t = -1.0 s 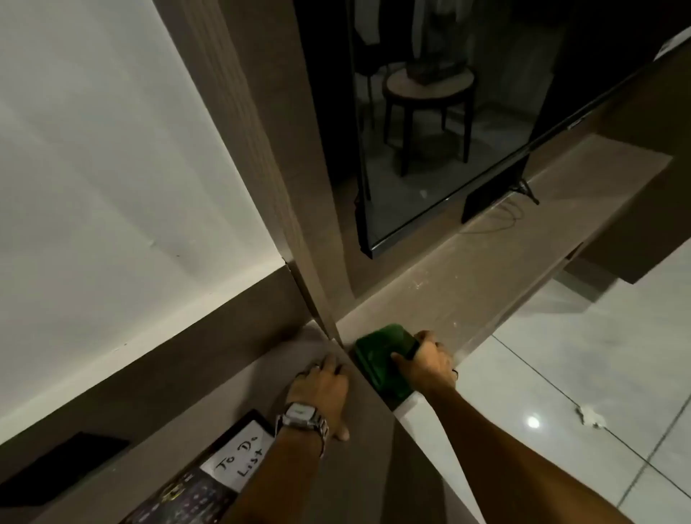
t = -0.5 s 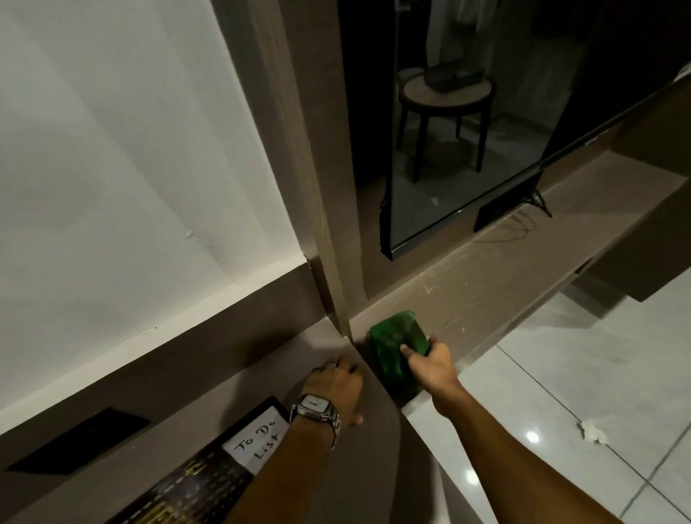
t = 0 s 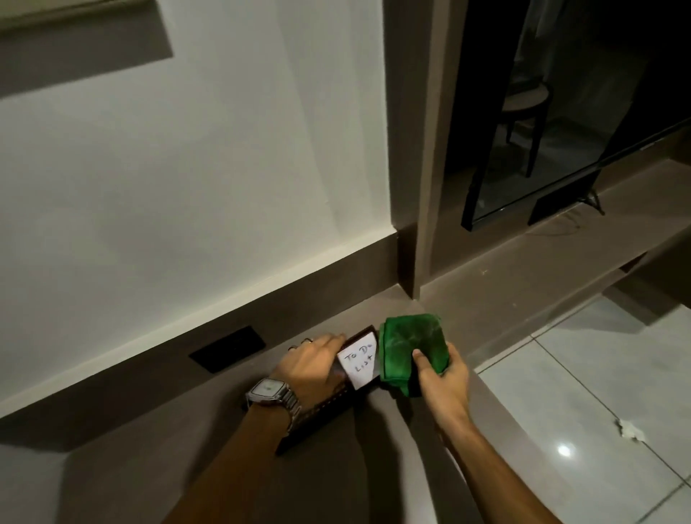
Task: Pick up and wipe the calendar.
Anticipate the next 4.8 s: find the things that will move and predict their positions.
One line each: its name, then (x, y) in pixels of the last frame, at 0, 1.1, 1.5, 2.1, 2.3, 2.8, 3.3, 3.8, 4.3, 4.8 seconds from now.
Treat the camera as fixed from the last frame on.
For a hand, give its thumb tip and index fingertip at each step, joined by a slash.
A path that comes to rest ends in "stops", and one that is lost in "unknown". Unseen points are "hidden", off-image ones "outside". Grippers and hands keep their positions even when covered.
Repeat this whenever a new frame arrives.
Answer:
green cloth: (411, 348) (318, 396) (318, 394) (325, 386) (330, 399) (332, 408) (303, 404) (322, 385) (309, 391) (334, 418)
left hand: (349, 364)/(346, 328) (269, 400)/(300, 371) (273, 404)/(297, 372) (281, 403)/(293, 368) (280, 403)/(294, 367) (286, 408)/(295, 363) (280, 401)/(295, 360) (278, 407)/(287, 365) (269, 418)/(283, 372) (280, 421)/(284, 364)
right hand: (417, 353)/(425, 338) (312, 424)/(327, 379) (316, 413)/(319, 385) (332, 383)/(343, 365) (333, 396)/(344, 376) (345, 399)/(349, 385) (304, 407)/(305, 389) (329, 378)/(330, 354) (312, 393)/(315, 363) (349, 410)/(357, 404)

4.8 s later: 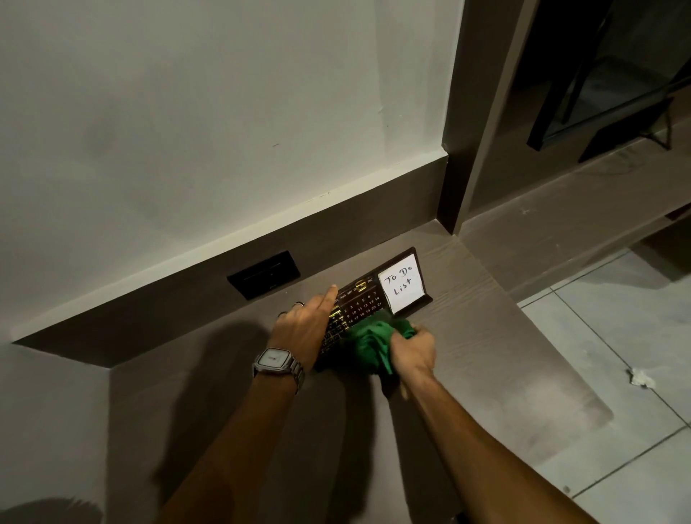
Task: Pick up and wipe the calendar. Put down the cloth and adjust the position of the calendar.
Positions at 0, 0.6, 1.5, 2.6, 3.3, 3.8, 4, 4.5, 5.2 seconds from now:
green cloth: (376, 341) (365, 340) (373, 341) (368, 323) (516, 247) (492, 250) (499, 243) (504, 251) (504, 251)
left hand: (325, 341)/(329, 286) (329, 335)/(329, 284) (327, 335)/(330, 286) (323, 330)/(332, 283) (515, 273)/(486, 235) (506, 296)/(471, 255) (512, 293)/(475, 253) (385, 264)/(376, 259) (287, 327)/(287, 317)
right hand: (392, 334)/(399, 330) (381, 334)/(388, 330) (391, 329)/(396, 320) (382, 302)/(378, 292) (542, 246)/(535, 238) (508, 246)/(529, 236) (510, 235)/(516, 230) (423, 244)/(412, 249) (418, 260)/(415, 264)

